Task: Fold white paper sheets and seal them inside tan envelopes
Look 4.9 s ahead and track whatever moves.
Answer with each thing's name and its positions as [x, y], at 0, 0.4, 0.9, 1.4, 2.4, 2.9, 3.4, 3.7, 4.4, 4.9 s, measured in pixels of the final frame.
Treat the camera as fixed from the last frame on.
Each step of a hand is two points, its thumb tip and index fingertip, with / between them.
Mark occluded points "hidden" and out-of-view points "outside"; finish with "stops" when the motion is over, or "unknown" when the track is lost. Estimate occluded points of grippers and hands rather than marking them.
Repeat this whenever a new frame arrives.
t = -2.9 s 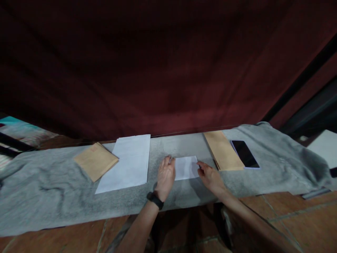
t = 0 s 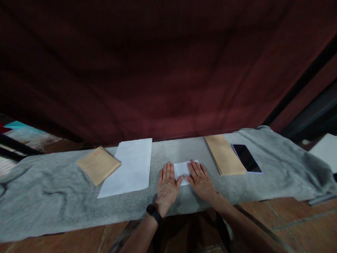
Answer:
folded white paper: [184, 172] [183, 172] [186, 170] [187, 173] [184, 173] [185, 174] [184, 175] [184, 174] [193, 165] hidden
tan envelope: [99, 165] [99, 165] [99, 165] [99, 165] [99, 165] [99, 165] [98, 166] [112, 167] [169, 176] [176, 180]
left hand: [181, 177]/[173, 166] [179, 175]/[171, 164] [189, 178]/[181, 165] [188, 179]/[179, 166] [182, 179]/[177, 166] [138, 167]/[137, 160] [104, 180]/[106, 178] [130, 172]/[133, 171] [191, 189]/[185, 166] [186, 203]/[185, 166]
right hand: [188, 178]/[189, 165] [189, 177]/[191, 165] [192, 176]/[191, 165] [195, 177]/[195, 165] [188, 181]/[188, 168] [188, 182]/[187, 168] [188, 182]/[187, 169] [188, 181]/[187, 168] [191, 178]/[185, 173] [194, 177]/[190, 174]

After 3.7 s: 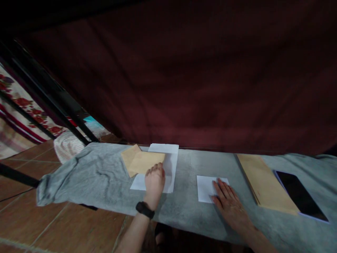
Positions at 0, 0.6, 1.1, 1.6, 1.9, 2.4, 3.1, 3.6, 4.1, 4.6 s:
folded white paper: [212, 189] [226, 181] hidden hidden hidden hidden [215, 189] [220, 186] [220, 175] [221, 180]
tan envelope: [147, 163] [197, 185] [204, 193] [204, 192] [203, 192] [203, 190] [183, 177] [181, 179] [183, 181] [185, 181]
left hand: [161, 172]/[162, 171] [222, 208]/[215, 180] [213, 222]/[214, 180] [215, 217]/[216, 181] [215, 216]/[215, 179] [213, 215]/[213, 179] [188, 193]/[188, 167] [185, 194]/[186, 167] [188, 196]/[188, 168] [190, 198]/[190, 168]
right hand: [215, 198]/[215, 183] [221, 195]/[213, 188] [226, 195]/[219, 190] [229, 191]/[227, 184] [230, 187]/[228, 185] [225, 189]/[222, 191] [226, 191]/[229, 188] [232, 184]/[233, 178] [234, 177]/[232, 177] [232, 182]/[229, 183]

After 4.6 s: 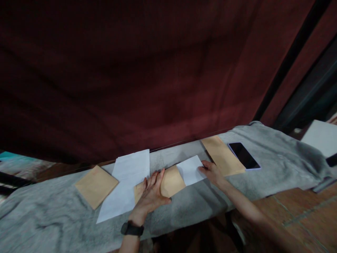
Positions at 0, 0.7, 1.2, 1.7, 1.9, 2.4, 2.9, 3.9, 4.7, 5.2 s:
tan envelope: [160, 186] [173, 185] [173, 183] [174, 183] [176, 176] [180, 165] [181, 167] [180, 168] [180, 171] [180, 172]
left hand: [167, 201]/[163, 171] [180, 201]/[176, 169] [179, 199]/[177, 169] [180, 200]/[179, 170] [181, 189]/[175, 166] [189, 183]/[173, 175] [189, 187]/[175, 175] [185, 187]/[171, 177] [179, 193]/[174, 177] [178, 196]/[178, 184]
right hand: [199, 168]/[198, 170] [192, 178]/[191, 183] [194, 177]/[193, 168] [194, 177]/[193, 176] [196, 174]/[195, 173] [197, 172]/[196, 170] [194, 178]/[193, 174] [191, 186]/[191, 181] [201, 189]/[195, 181] [198, 190]/[190, 183]

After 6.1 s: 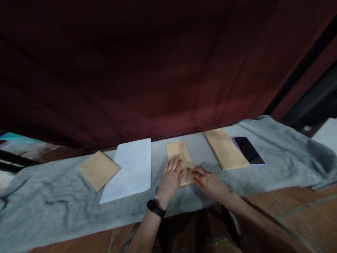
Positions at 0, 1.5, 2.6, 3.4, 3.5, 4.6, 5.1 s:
tan envelope: [180, 162] [180, 162] [179, 161] [185, 169] stops
left hand: [183, 171]/[182, 162] [189, 167]/[189, 155] [191, 185]/[196, 180] [197, 198]/[202, 192] [196, 198]/[202, 192] [195, 198]/[203, 191] [193, 202]/[201, 190]
right hand: [197, 179]/[191, 178] [196, 176]/[191, 177] [189, 168]/[184, 163] [189, 161]/[186, 151] [188, 163]/[187, 152] [187, 166]/[183, 156] [187, 168]/[182, 157]

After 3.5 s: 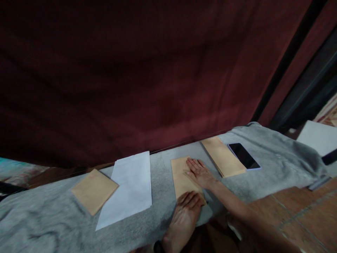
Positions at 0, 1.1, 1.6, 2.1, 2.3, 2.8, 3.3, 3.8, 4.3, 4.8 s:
left hand: [200, 210]/[206, 204] [199, 211]/[206, 202] [198, 215]/[204, 201] [194, 209]/[202, 207] [187, 197]/[193, 198] [191, 207]/[193, 198] [184, 205]/[189, 194] [183, 204]/[186, 188] [187, 199]/[188, 184] [191, 205]/[198, 189]
right hand: [189, 173]/[186, 162] [188, 177]/[183, 167] [188, 179]/[182, 168] [192, 197]/[185, 183] [195, 204]/[187, 187] [198, 207]/[188, 194] [200, 203]/[189, 194] [197, 207]/[188, 193] [196, 197]/[190, 183] [192, 177]/[187, 167]

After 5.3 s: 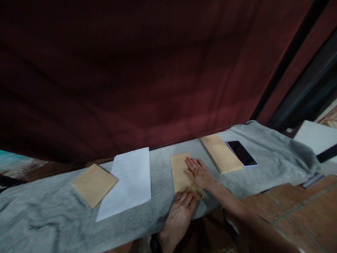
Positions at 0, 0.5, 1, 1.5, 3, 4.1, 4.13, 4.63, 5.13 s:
tan envelope: [185, 176] [184, 176] [185, 175] [184, 176] [190, 173] stops
left hand: [190, 207]/[199, 202] [191, 208]/[199, 201] [188, 200]/[193, 199] [183, 194]/[172, 174] [194, 194]/[187, 189] [194, 160]/[194, 153] [193, 160]/[194, 152] [196, 168]/[198, 159] [197, 176]/[199, 165]
right hand: [188, 171]/[185, 161] [191, 190]/[186, 176] [197, 208]/[190, 189] [195, 207]/[189, 188] [191, 200]/[183, 185] [194, 208]/[185, 189] [194, 208]/[185, 189] [195, 199]/[188, 194] [199, 170]/[194, 177]

